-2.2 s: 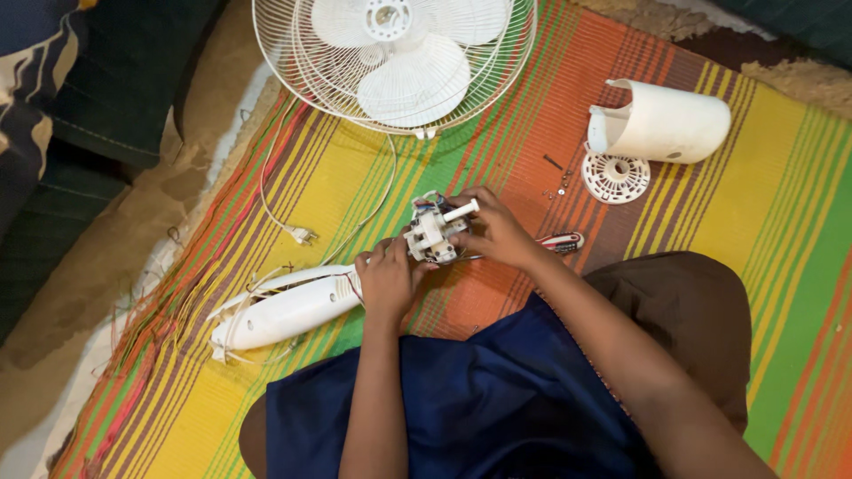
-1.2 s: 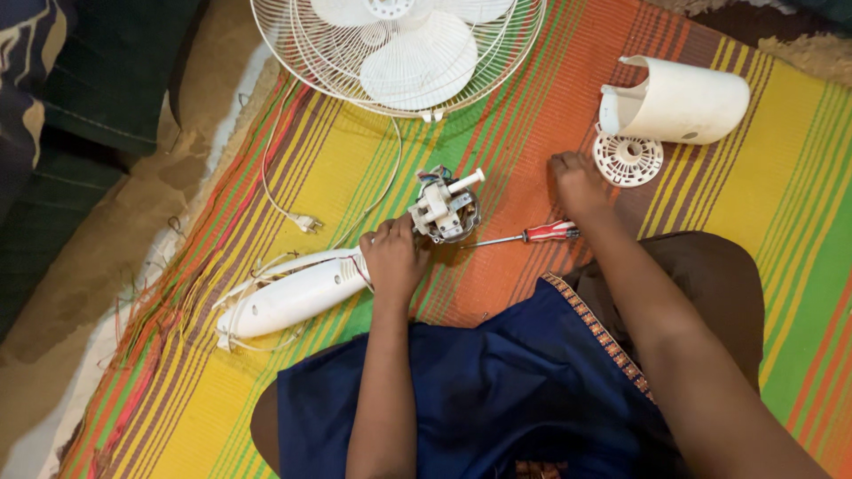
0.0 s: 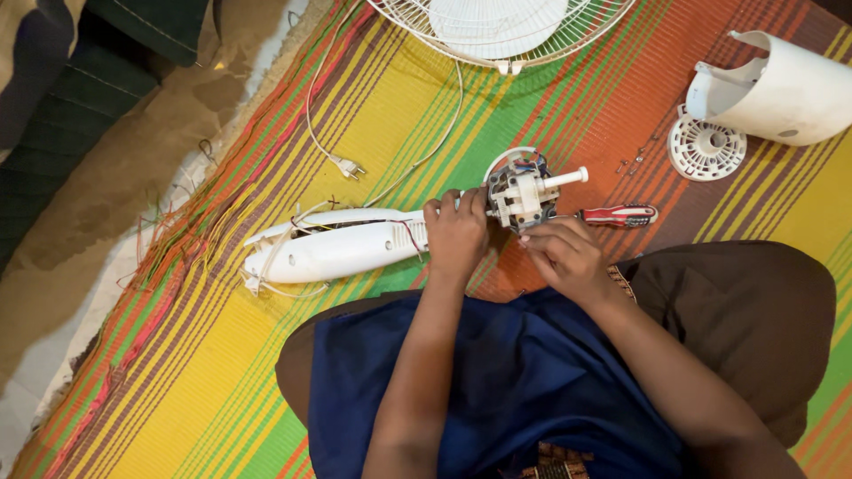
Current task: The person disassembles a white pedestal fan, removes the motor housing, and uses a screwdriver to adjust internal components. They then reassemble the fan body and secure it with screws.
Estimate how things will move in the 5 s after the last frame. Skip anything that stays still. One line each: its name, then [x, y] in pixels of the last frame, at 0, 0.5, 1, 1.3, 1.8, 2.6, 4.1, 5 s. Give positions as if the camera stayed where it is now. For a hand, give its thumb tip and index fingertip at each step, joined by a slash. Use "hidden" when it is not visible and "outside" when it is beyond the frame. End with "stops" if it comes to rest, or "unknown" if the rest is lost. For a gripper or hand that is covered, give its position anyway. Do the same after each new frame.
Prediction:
white fan body with exposed motor: [389, 238] [393, 242] [394, 241] [393, 242] [392, 243] [397, 249] [407, 283] [393, 257]
left hand: [477, 211]/[481, 184] [483, 213]/[482, 186] [481, 213]/[483, 185] [481, 218]/[483, 187] [482, 216]/[483, 187] [493, 216]/[487, 189] [504, 246]/[481, 213] [485, 229]/[478, 203]
right hand: [527, 244]/[532, 243] [525, 246]/[530, 247] [526, 245]/[529, 242] [524, 245]/[522, 239] [521, 239]/[523, 234] [528, 236]/[522, 227] [540, 276]/[530, 264] [677, 381]/[711, 336]

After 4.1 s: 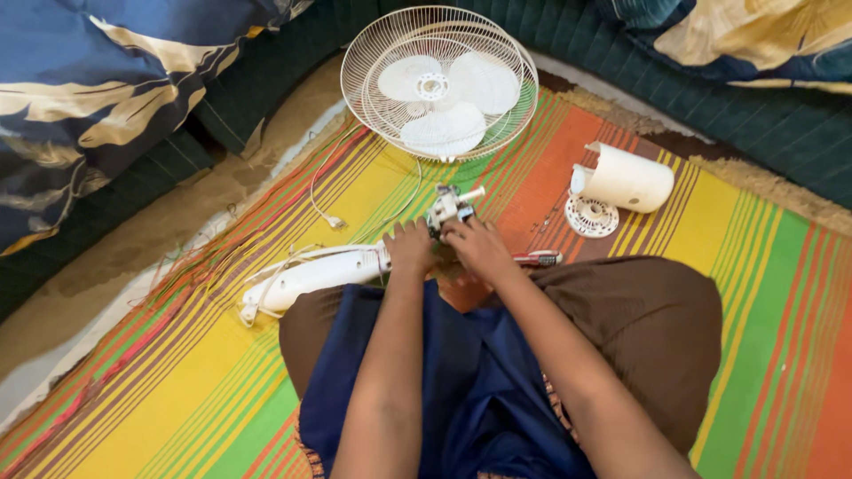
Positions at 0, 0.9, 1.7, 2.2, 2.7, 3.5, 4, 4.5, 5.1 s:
white fan body with exposed motor: [359, 263] [352, 250] [354, 245] stops
screwdriver with stars-and-stripes handle: [527, 259] [527, 259] [527, 259] [527, 259] [506, 243] [479, 204] [475, 203] stops
left hand: [436, 250]/[420, 225] [422, 235]/[418, 217] stops
right hand: [455, 250]/[448, 240] [493, 205]/[502, 173] [510, 180]/[521, 151] [513, 211]/[514, 191] [518, 236]/[519, 220] [476, 191]/[491, 148] [470, 191]/[481, 150] [467, 192]/[477, 150] [461, 192]/[472, 149]

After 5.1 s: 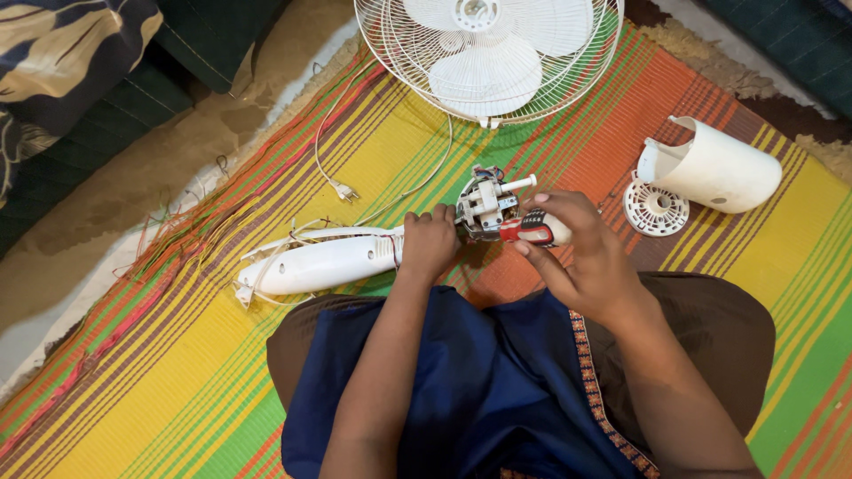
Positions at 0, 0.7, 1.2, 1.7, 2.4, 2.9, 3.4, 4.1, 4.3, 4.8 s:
white fan body with exposed motor: [370, 251] [375, 253] [386, 245] [390, 236] [369, 242] [369, 245] [373, 238] [386, 219] [390, 216] [396, 221]
screwdriver with stars-and-stripes handle: [518, 230] [522, 223] [566, 266] [594, 260] [616, 156] [581, 164] [591, 170] [635, 173] [641, 174] [649, 180]
left hand: [454, 236]/[447, 211] [457, 226]/[449, 217] [464, 219]/[461, 214] [478, 216]/[466, 213] [472, 225]/[448, 202] [468, 223]/[446, 204] [473, 223]/[452, 204] [485, 224]/[466, 201] [488, 225]/[469, 202] [486, 223]/[473, 202]
right hand: [518, 246]/[545, 199] [533, 231]/[536, 163] [578, 253]/[605, 191] [584, 207]/[620, 183] [590, 155]/[637, 108] [569, 191]/[578, 124] [567, 174]/[608, 106] [626, 177]/[667, 119] [639, 169]/[677, 116] [662, 181]/[699, 115]

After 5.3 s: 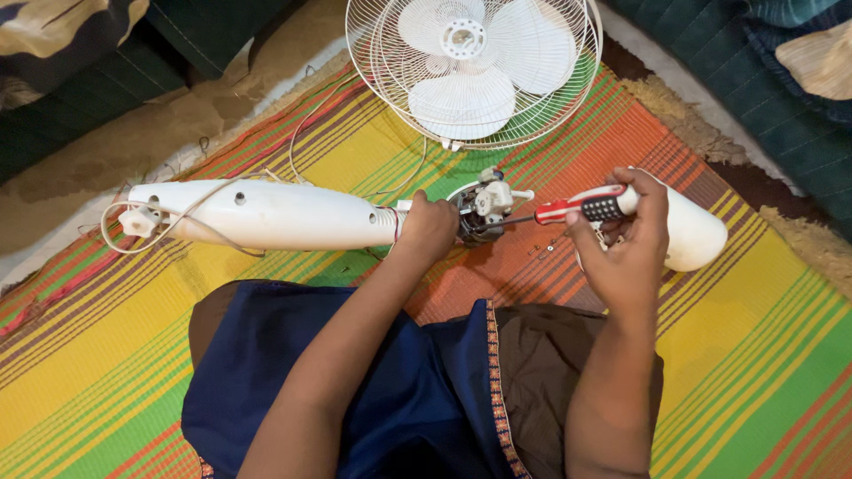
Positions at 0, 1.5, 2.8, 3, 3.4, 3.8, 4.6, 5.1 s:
white fan body with exposed motor: [367, 224] [371, 217] [377, 213] [377, 214] [382, 213] [377, 214] stops
left hand: [455, 244]/[443, 219] [450, 233]/[447, 220] stops
right hand: [571, 212]/[618, 176] [590, 203]/[644, 172] [599, 202]/[640, 197] [594, 216]/[636, 175] [584, 199]/[621, 193] [591, 211]/[622, 177] [581, 206]/[624, 190] [585, 207]/[621, 186]

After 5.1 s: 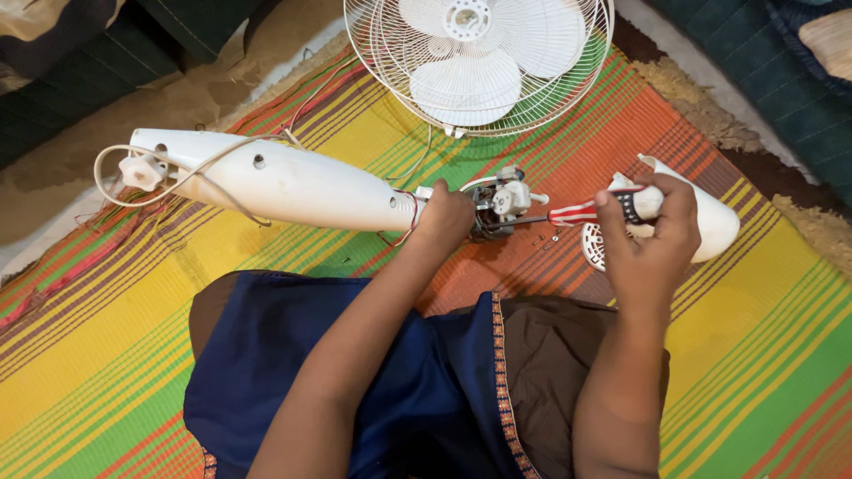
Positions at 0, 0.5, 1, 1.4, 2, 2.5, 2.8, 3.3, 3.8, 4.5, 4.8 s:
right hand: [604, 198]/[643, 176] [604, 205]/[648, 165] [621, 216]/[653, 164] [623, 206]/[655, 169] [595, 212]/[645, 162] [603, 202]/[642, 186] [586, 227]/[630, 166] [582, 217]/[649, 166] [593, 212]/[637, 188] [593, 228]/[630, 178] [583, 209]/[631, 189]

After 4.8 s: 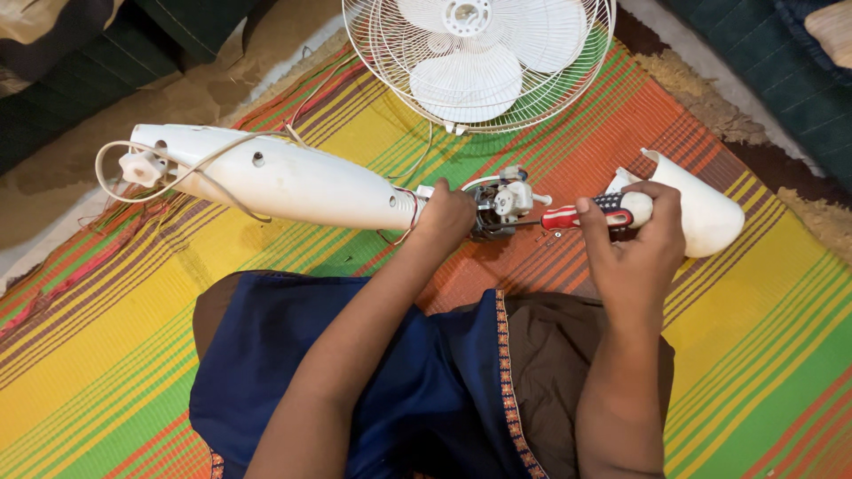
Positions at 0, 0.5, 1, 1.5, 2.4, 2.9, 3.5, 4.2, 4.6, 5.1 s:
right hand: [582, 205]/[632, 184] [599, 217]/[640, 204] [573, 218]/[619, 173] [596, 215]/[636, 163] [579, 208]/[626, 198] [600, 204]/[648, 181] [597, 198]/[642, 179] [609, 199]/[642, 198] [610, 205]/[641, 162] [612, 222]/[637, 173]

